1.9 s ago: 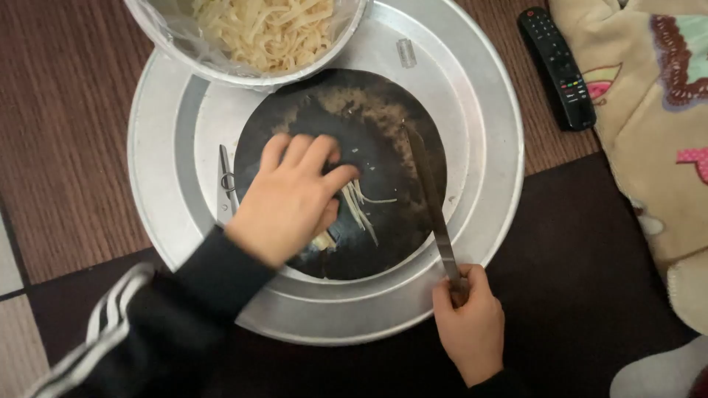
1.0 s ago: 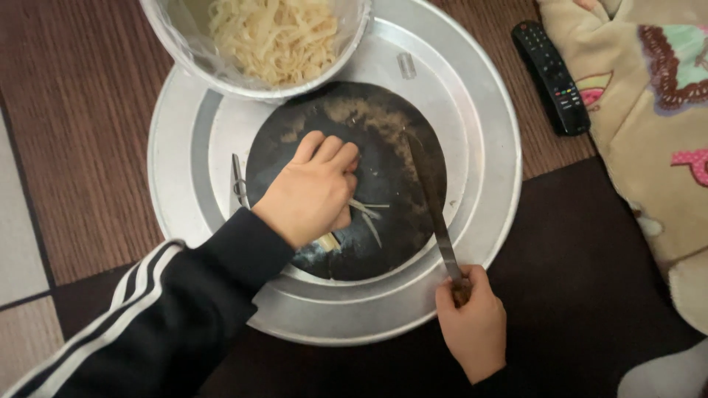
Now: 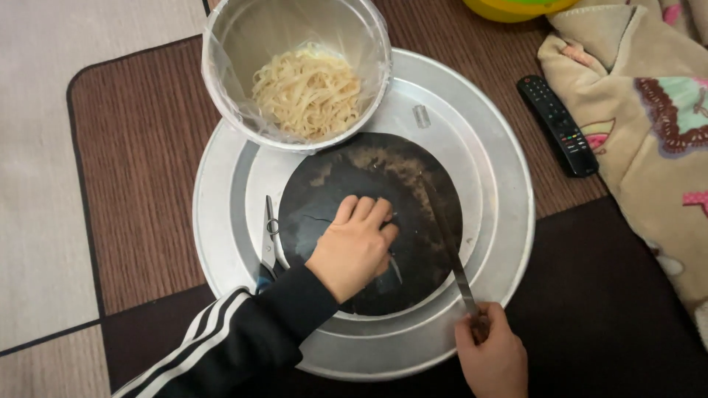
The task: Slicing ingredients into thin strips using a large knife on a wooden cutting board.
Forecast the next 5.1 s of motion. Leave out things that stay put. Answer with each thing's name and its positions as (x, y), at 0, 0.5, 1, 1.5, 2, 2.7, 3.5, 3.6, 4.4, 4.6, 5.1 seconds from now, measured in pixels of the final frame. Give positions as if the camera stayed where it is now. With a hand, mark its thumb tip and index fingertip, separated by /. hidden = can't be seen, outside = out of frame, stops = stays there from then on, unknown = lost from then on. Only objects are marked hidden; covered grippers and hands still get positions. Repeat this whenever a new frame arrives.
large knife with wooden handle: (449, 250) (445, 248) (444, 252) (451, 249) (447, 251) (511, 184) (472, 177) (473, 196) (394, 288) (403, 295) (410, 305)
pale stick-shaped food piece: (351, 270) (351, 270) (351, 270) (343, 266) (359, 278) (348, 239) (384, 260) (388, 256) (381, 242) (391, 245) (392, 250)
left hand: (382, 253)/(387, 233) (380, 249)/(378, 243) (284, 136)/(286, 104) (334, 295)/(345, 270) (345, 284)/(356, 261) (335, 257)/(338, 240) (371, 282)/(383, 260) (375, 281)/(388, 257) (374, 286)/(384, 262) (376, 276)/(385, 257) (378, 277)/(385, 261)
right hand: (465, 327)/(472, 321) (457, 328)/(465, 323) (457, 331)/(466, 325) (463, 329)/(471, 323) (461, 330)/(468, 324) (477, 261)/(472, 242) (451, 235)/(447, 223) (446, 268)/(449, 243) (448, 375)/(439, 333) (460, 383)/(450, 337) (467, 386)/(455, 348)

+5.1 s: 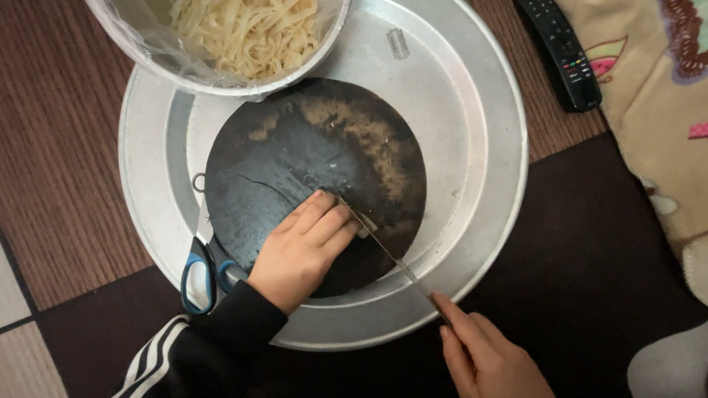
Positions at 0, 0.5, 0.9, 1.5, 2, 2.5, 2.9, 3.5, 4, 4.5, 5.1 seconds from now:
large knife with wooden handle: (389, 254) (395, 259) (404, 261) (405, 270) (407, 265) (396, 255) (367, 237) (320, 213) (336, 219) (385, 243) (393, 244)
pale stick-shaped food piece: (356, 219) (344, 206) (333, 204) stops
left hand: (347, 236)/(355, 216) (345, 253)/(353, 219) (352, 254)/(358, 222) (351, 261)/(351, 229) (348, 261)/(354, 227) (348, 262)/(358, 226) stops
right hand: (448, 339)/(438, 299) (462, 340)/(447, 296) (473, 344)/(457, 295) (481, 349)/(463, 302) (485, 345)/(465, 296) (478, 323)/(453, 278) (446, 297)/(423, 253) (398, 270)/(375, 223) (412, 276)/(389, 233) (463, 307)/(438, 260) (470, 308)/(445, 263)

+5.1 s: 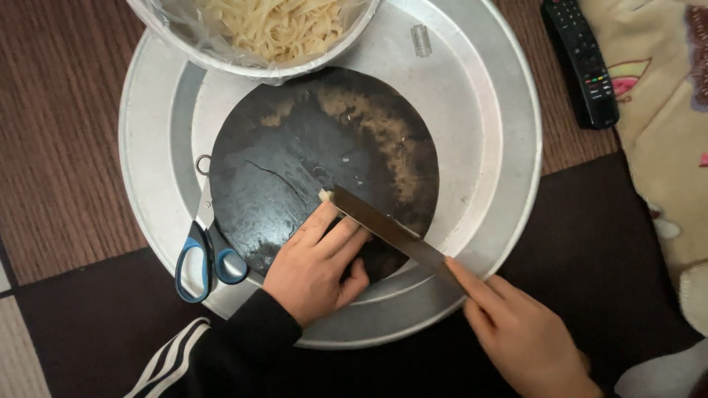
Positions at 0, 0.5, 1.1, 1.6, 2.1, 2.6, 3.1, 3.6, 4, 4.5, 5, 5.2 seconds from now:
large knife with wooden handle: (400, 239) (395, 246) (375, 227) (385, 238) (336, 206) (326, 198) (379, 236) (338, 203) (387, 234) (346, 204) (395, 237) (396, 222)
right hand: (474, 307)/(453, 261) (471, 321)/(451, 276) (450, 289)/(428, 247) (462, 310)/(440, 263) (409, 270)/(391, 225) (397, 261)/(381, 217) (447, 305)/(432, 257) (400, 264)/(392, 220) (449, 301)/(438, 254) (407, 264)/(397, 223) (458, 310)/(446, 264) (454, 299)/(442, 254)

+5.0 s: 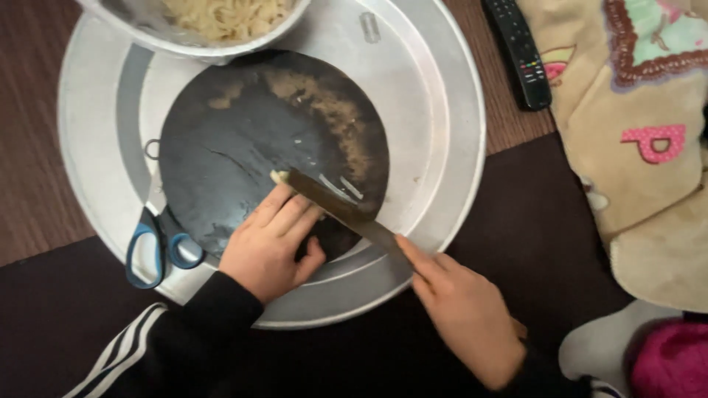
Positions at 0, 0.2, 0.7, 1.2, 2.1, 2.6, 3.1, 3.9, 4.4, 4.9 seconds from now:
large knife with wooden handle: (351, 217) (351, 201) (357, 223) (345, 213) (269, 174) (328, 204) (336, 210) (351, 217) (315, 193) (358, 227)
right hand: (413, 283)/(401, 239) (408, 272)/(396, 230) (428, 288)/(410, 245) (411, 271)/(393, 228) (346, 230)/(324, 188) (398, 261)/(375, 217) (408, 270)/(387, 226) (420, 279)/(401, 235) (383, 252)/(368, 211) (436, 289)/(414, 248)

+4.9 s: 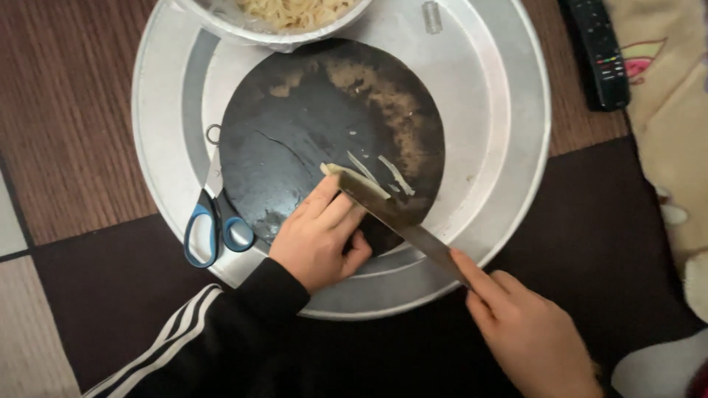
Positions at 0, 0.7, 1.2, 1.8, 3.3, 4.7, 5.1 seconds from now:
large knife with wooden handle: (403, 226) (318, 164) (360, 191) (379, 204) (380, 213) (382, 210) (350, 187)
right hand: (479, 298)/(460, 254) (389, 227)/(370, 183) (424, 256)/(406, 208) (443, 270)/(427, 223) (450, 290)/(433, 243) (450, 278)/(430, 232) (420, 255)/(401, 207)

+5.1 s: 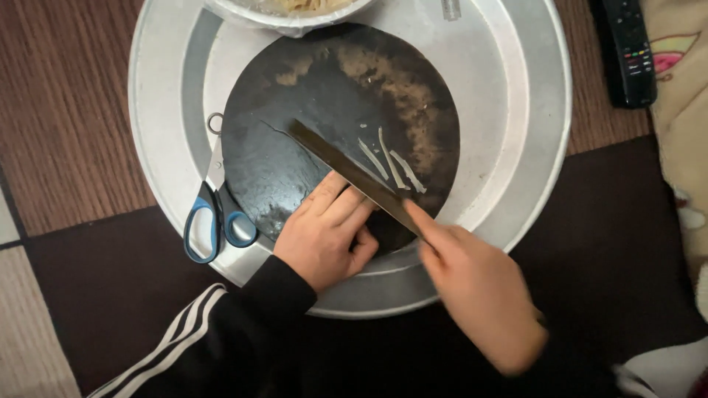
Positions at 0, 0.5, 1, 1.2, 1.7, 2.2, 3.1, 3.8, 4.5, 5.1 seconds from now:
large knife with wooden handle: (360, 179) (326, 154) (360, 180) (319, 147) (388, 211) (382, 202) (331, 161) (340, 168) (335, 164) (397, 222)
right hand: (431, 252)/(414, 202) (399, 225)/(381, 180) (423, 250)/(409, 201) (389, 222)/(375, 176) (460, 290)/(445, 243) (452, 276)/(435, 224) (403, 233)/(388, 187) (411, 238)/(397, 194) (403, 234)/(392, 186) (473, 308)/(456, 258)

